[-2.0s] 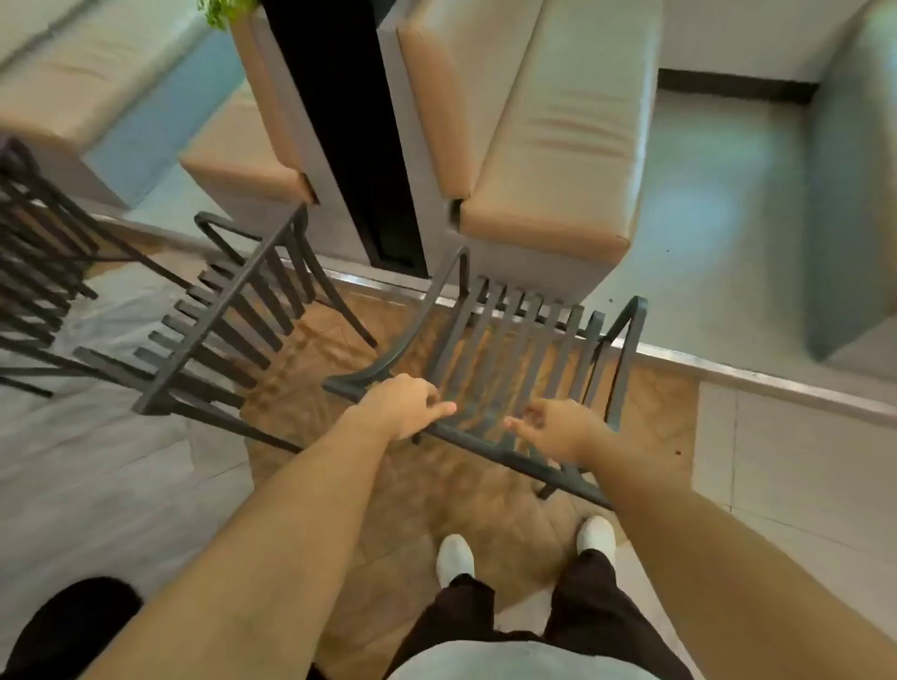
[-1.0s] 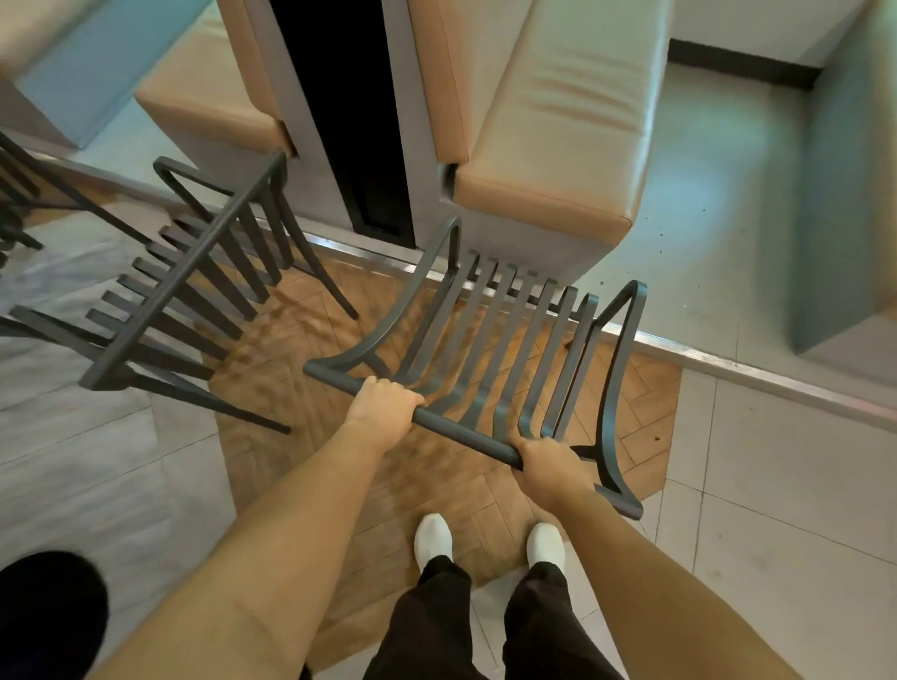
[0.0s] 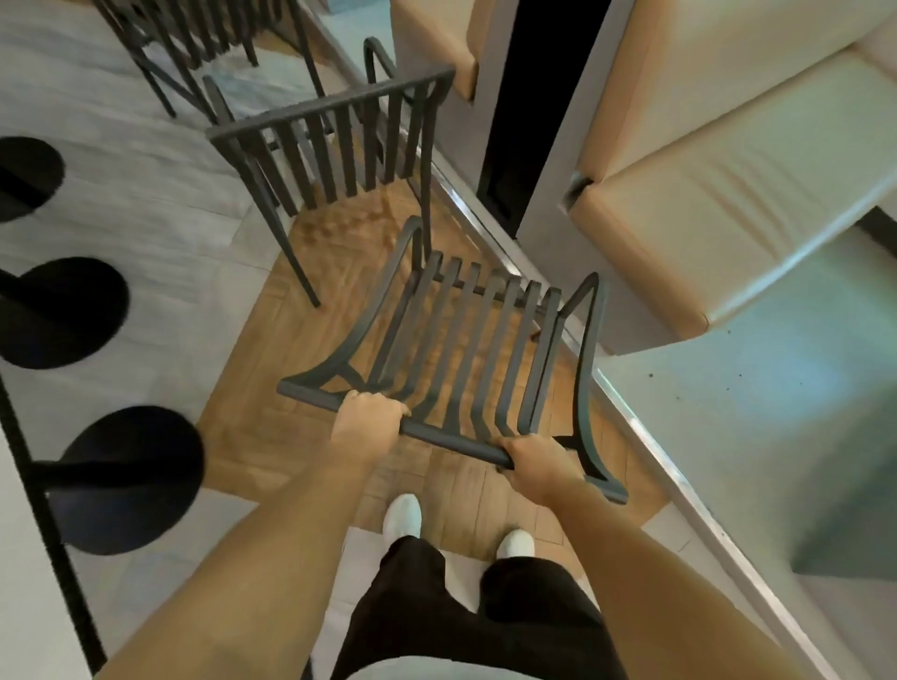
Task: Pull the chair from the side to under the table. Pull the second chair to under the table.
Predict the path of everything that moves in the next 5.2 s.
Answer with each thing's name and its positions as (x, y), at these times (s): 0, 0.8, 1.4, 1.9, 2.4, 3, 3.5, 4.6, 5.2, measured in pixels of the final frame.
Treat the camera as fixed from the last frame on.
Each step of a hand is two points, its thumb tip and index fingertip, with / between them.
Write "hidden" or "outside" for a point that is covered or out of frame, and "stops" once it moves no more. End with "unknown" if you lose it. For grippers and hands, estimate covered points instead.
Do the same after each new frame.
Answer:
dark gray slatted armchair: (462, 358) (486, 430) (502, 474) (548, 542) (597, 638) outside outside outside outside
left hand: (388, 418)/(405, 406) (484, 536)/(475, 533) (545, 582)/(530, 571) (633, 616)/(602, 596) (704, 655)/(678, 637) outside/(658, 670) outside (430, 526)/(422, 541) (394, 164)/(381, 187)
right hand: (500, 461)/(489, 450) (588, 480)/(561, 478) (607, 461)/(574, 469) (633, 456)/(606, 484) (643, 493)/(630, 537) (614, 548)/(603, 590) (528, 606)/(522, 650) (399, 415)/(390, 406) (422, 114)/(417, 118)

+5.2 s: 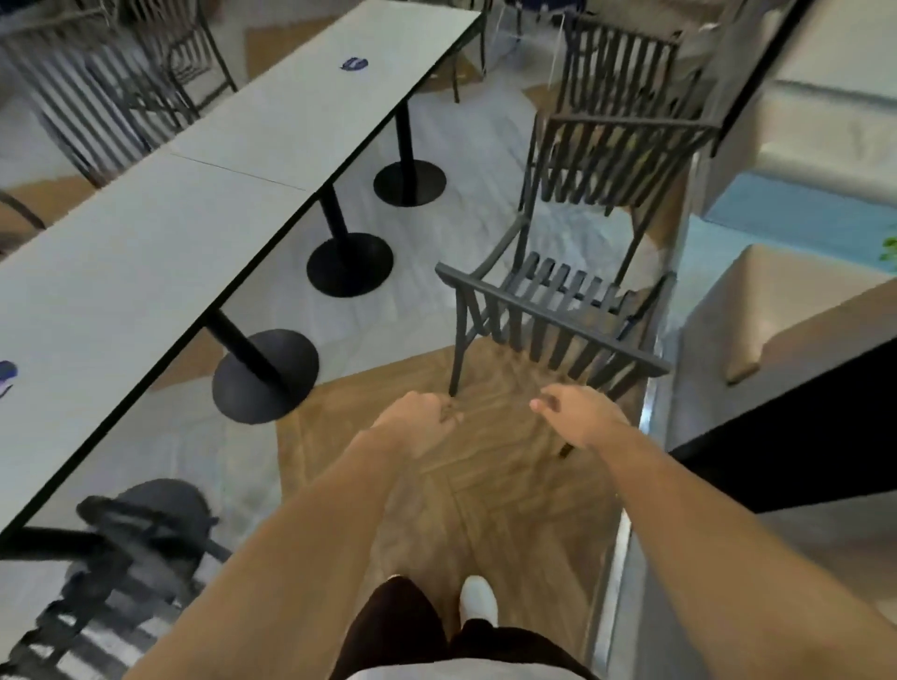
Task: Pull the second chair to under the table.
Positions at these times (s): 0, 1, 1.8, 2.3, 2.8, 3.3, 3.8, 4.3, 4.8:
dark gray slatted armchair: (561, 308) (553, 317) (534, 327) (509, 345) (463, 370) (413, 411) (381, 420) (336, 399) (304, 376)
left hand: (459, 412)/(448, 411) (495, 300)/(504, 298) (481, 322)/(491, 329) (487, 377)/(494, 377) (470, 429)/(474, 424) (471, 477)/(472, 473) (439, 481)/(440, 474) (372, 444)/(373, 440) (315, 405)/(319, 403)
right hand: (533, 397)/(545, 389) (560, 335)/(571, 332) (579, 344)/(569, 342) (589, 369)/(579, 368) (564, 377)/(542, 375) (529, 375)/(504, 386) (483, 371)/(464, 385) (420, 345)/(401, 358) (369, 316)/(352, 327)

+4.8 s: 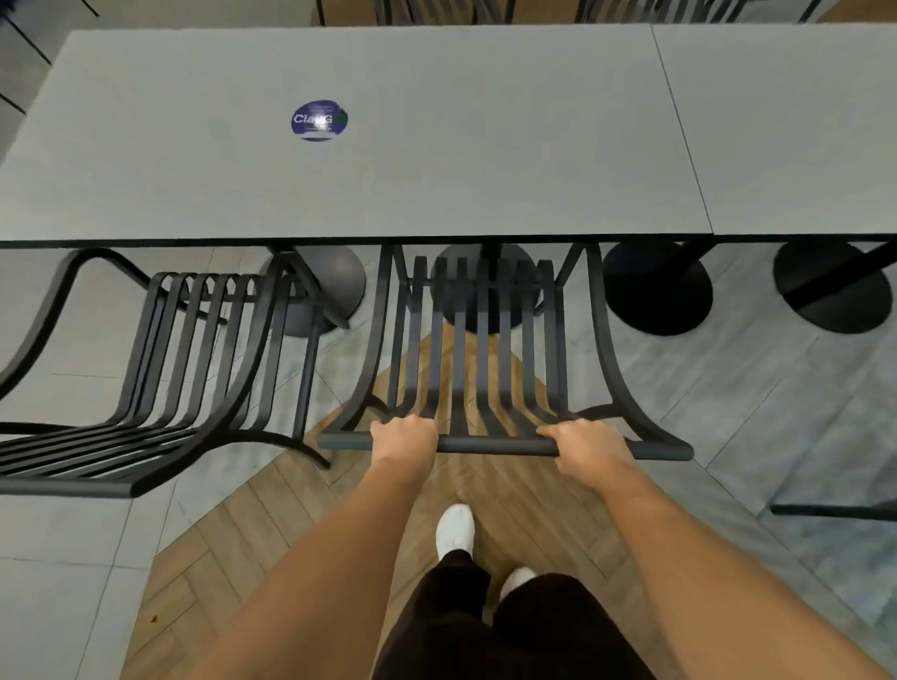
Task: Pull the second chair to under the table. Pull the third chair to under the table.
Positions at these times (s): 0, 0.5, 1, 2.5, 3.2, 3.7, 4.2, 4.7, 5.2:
dark gray slatted armchair: (479, 351) (484, 338) (492, 328) stops
dark gray slatted armchair: outside outside outside outside outside outside outside outside (890, 516)
left hand: (413, 444)/(421, 442) (456, 441)/(443, 419) (586, 411)/(564, 411) outside outside outside outside outside outside
right hand: (560, 444)/(536, 422) (540, 447)/(542, 411) (695, 418)/(691, 415) outside outside outside outside outside outside

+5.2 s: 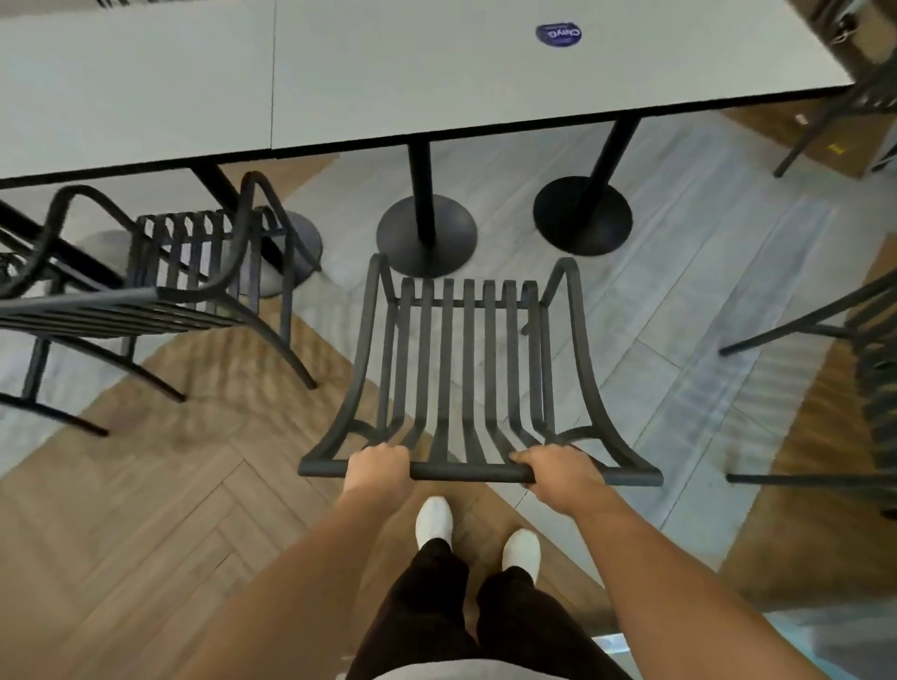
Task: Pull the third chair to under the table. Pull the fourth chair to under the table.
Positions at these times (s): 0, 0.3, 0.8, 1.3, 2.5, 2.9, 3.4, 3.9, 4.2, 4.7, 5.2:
dark gray slatted armchair: (465, 367) (440, 360) (425, 328) (415, 293) (405, 258) (475, 254) stops
dark gray slatted armchair: (872, 372) (872, 372) (872, 372) (872, 372) (872, 372) (872, 372) (872, 372) (872, 372) (872, 372) outside outside
left hand: (401, 466)/(404, 467) (379, 455)/(380, 453) (361, 402)/(362, 404) (351, 345)/(350, 348) (400, 273)/(396, 275) (529, 274)/(520, 282) (759, 345)/(743, 344) outside outside outside outside
right hand: (530, 476)/(508, 454) (502, 450)/(484, 429) (478, 397)/(461, 380) (463, 338)/(446, 325) (468, 260)/(477, 270) (589, 305)/(595, 320) (834, 414)/(827, 432) outside outside outside outside

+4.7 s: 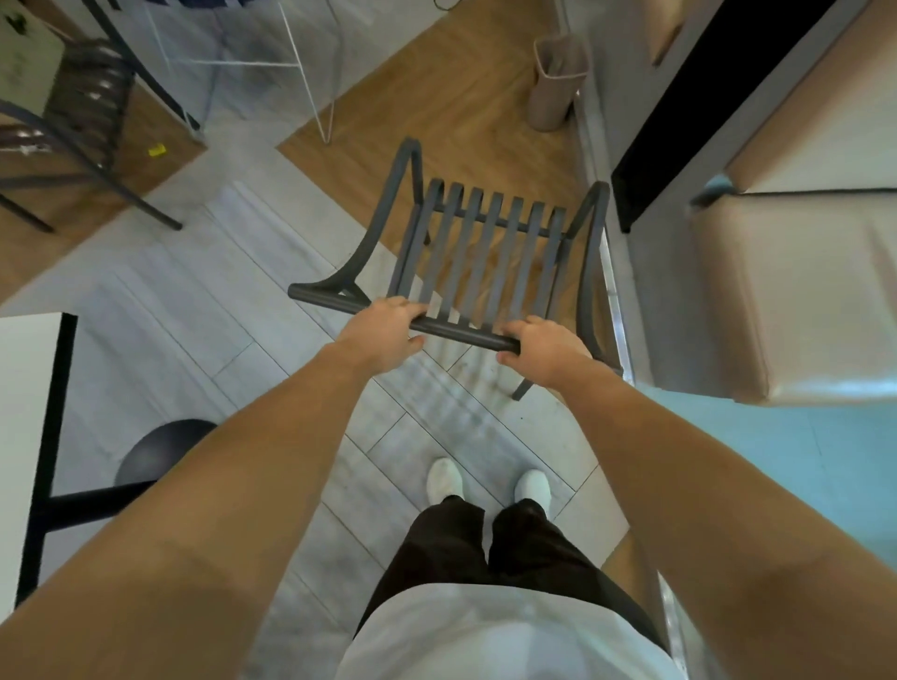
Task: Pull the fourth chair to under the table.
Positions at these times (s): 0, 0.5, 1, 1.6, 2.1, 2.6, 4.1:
dark gray slatted armchair: (479, 266) (477, 269) (464, 276) (425, 337) (393, 414) (384, 490) (268, 540)
left hand: (423, 333)/(421, 302) (407, 320)/(410, 317) (405, 348)/(406, 350) (433, 464)/(439, 457) (473, 574)/(468, 560) (517, 641)/(509, 617) (349, 679)/(343, 655)
right hand: (496, 353)/(504, 335) (505, 349)/(513, 353) (512, 364)/(516, 361) (544, 418)/(539, 412) (553, 469)/(551, 462) (557, 498)/(552, 493) (353, 519)/(353, 509)

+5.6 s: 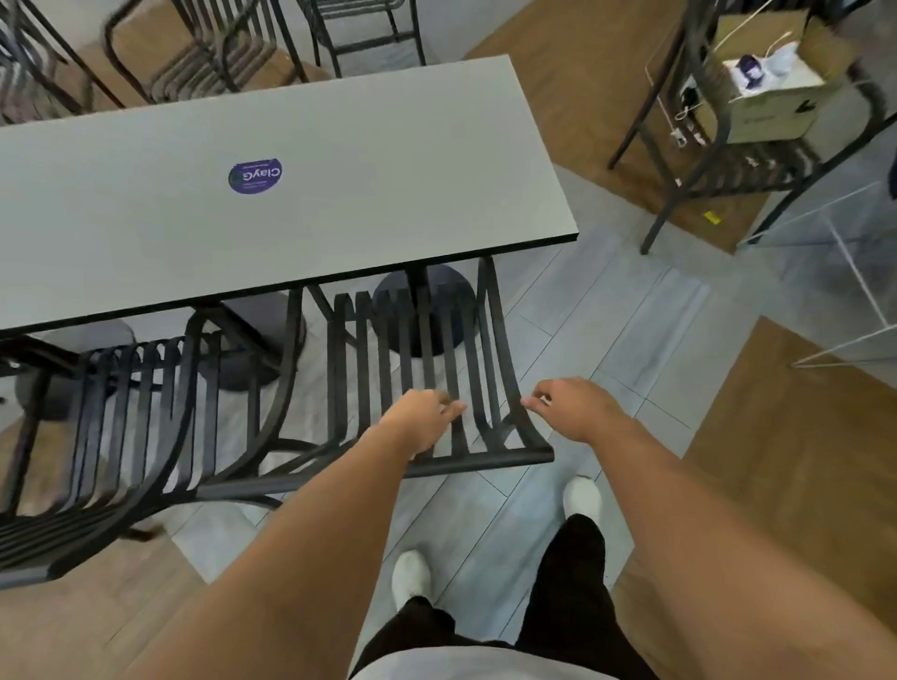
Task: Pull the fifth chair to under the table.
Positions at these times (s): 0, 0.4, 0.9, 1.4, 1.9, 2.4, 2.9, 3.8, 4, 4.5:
left hand: (465, 401)/(449, 405) (579, 320)/(561, 325) (622, 208)/(607, 221) (607, 69)/(594, 90) outside/(567, 1) outside outside outside outside outside
right hand: (525, 395)/(539, 399) (640, 327)/(640, 320) (652, 171)/(647, 174) (642, 63)/(639, 71) outside/(604, 13) outside outside outside outside outside

